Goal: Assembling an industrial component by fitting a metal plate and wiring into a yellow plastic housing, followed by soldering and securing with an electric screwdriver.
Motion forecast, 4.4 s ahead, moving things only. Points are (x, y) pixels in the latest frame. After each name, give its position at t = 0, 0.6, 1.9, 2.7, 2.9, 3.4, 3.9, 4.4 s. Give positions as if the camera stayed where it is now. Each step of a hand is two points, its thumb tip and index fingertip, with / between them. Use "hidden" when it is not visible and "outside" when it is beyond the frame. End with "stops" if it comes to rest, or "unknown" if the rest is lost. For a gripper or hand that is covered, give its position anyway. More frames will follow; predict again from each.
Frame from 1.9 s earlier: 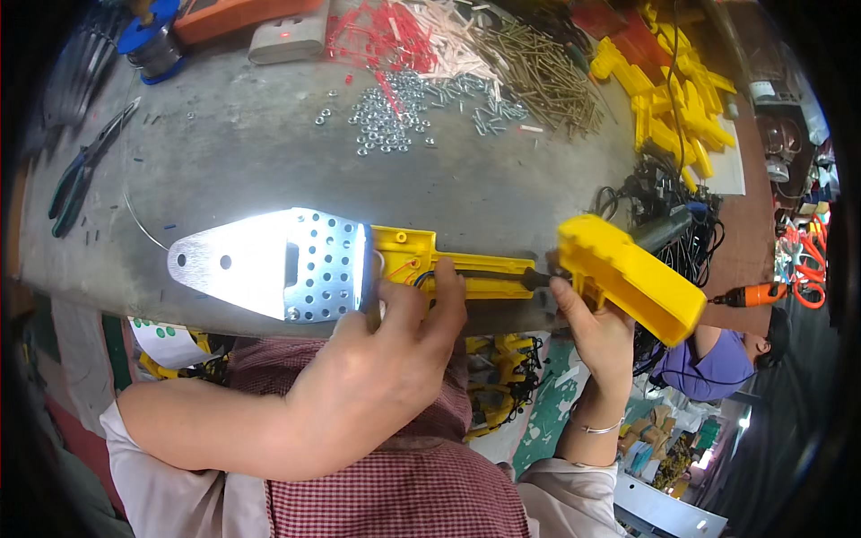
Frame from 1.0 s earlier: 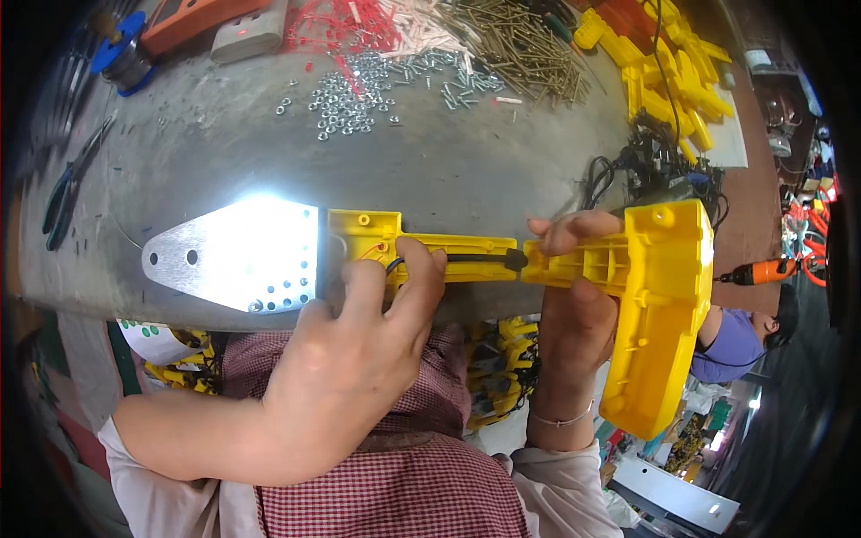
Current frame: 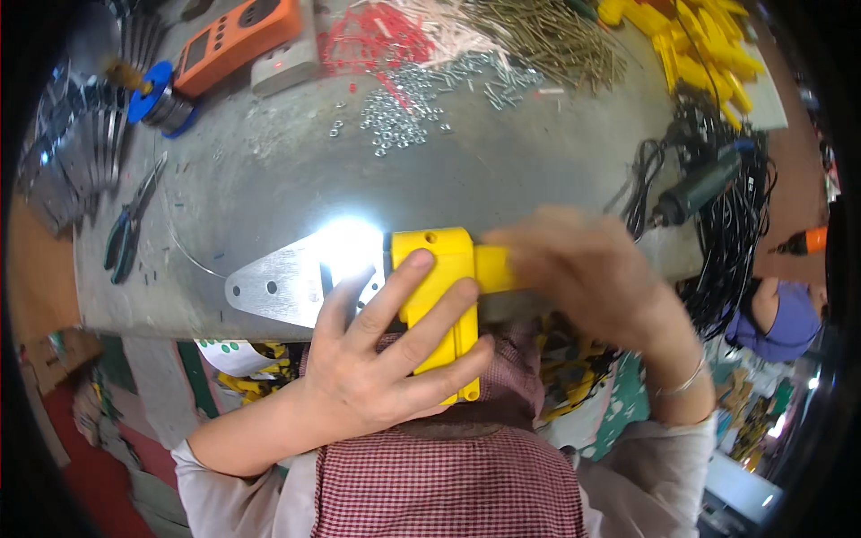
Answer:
yellow plastic housing cover: (451, 282) (440, 268) (478, 253) stops
yellow housing base with metal plate: (343, 269) (317, 265) (355, 243) stops
small silver screw: hidden hidden hidden hidden (482, 210) (467, 208) (447, 209) (447, 209)
small silver screw: hidden hidden hidden hidden hidden hidden (563, 183) (584, 221)
left hand: (463, 388)/(473, 349) (445, 371)/(459, 332) (481, 369)/(503, 300) (487, 347)/(518, 309) (488, 347)/(520, 309) (491, 348)/(519, 312) (484, 350)/(512, 317) (453, 368)/(498, 314)
right hand: (519, 272)/(502, 236) (484, 202)/(498, 211) (499, 116)/(493, 94) (479, 209)/(476, 196) (485, 215)/(477, 201) (486, 205)/(473, 198) (569, 211)/(560, 193) (604, 238)/(598, 220)

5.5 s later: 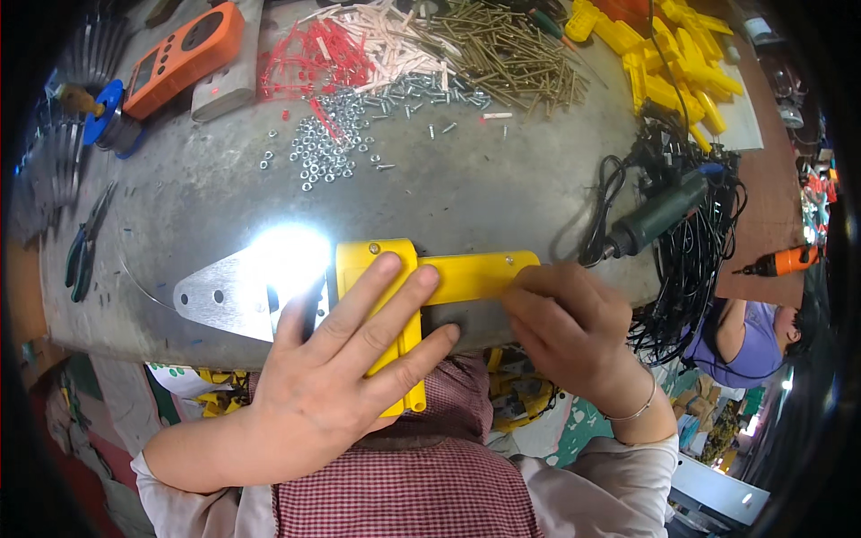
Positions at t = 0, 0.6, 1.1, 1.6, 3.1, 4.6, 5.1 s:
dark green electric screwdriver: (658, 214) (658, 214) (658, 214) (658, 214) (658, 214) (745, 280) (705, 234)
left hand: (389, 405)/(437, 344) (360, 173)/(379, 153) (341, 191)/(367, 167) (348, 429)/(361, 412) (369, 235)/(446, 171) (443, 307)/(470, 260) (461, 309)/(480, 260)
right hand: (526, 315)/(513, 296) (568, 301)/(575, 283) (440, 422)/(423, 408) (429, 421)/(424, 402) (536, 312)/(557, 282) (784, 286)/(761, 196) (773, 400)/(724, 213)

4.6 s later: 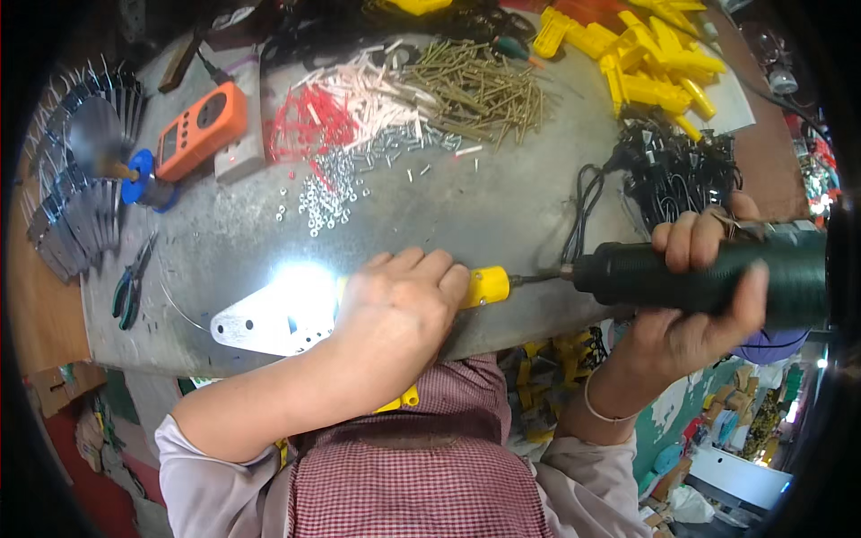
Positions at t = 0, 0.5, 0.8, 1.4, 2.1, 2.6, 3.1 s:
yellow plastic housing cover: (482, 286) (482, 286) (482, 286) (482, 286) (426, 305) (420, 248) (427, 247)
yellow housing base with metal plate: (293, 316) (293, 316) (293, 316) (293, 316) (294, 320) (301, 293) (298, 292)
dark green electric screwdriver: (700, 276) (524, 257) (558, 268) (544, 328) (276, 304) (476, 410) (351, 445)
left hand: (434, 324)/(452, 283) (447, 325)/(459, 282) (454, 325)/(456, 292) (459, 319)/(457, 297) (420, 402)/(436, 351) (416, 341)/(438, 293) (412, 335)/(436, 294)
right hand: (753, 274)/(723, 183) (660, 402)/(620, 222) (713, 378)/(660, 226) (653, 411)/(645, 311) (302, 442)/(345, 163) outside/(665, 477) (453, 499)/(417, 483)

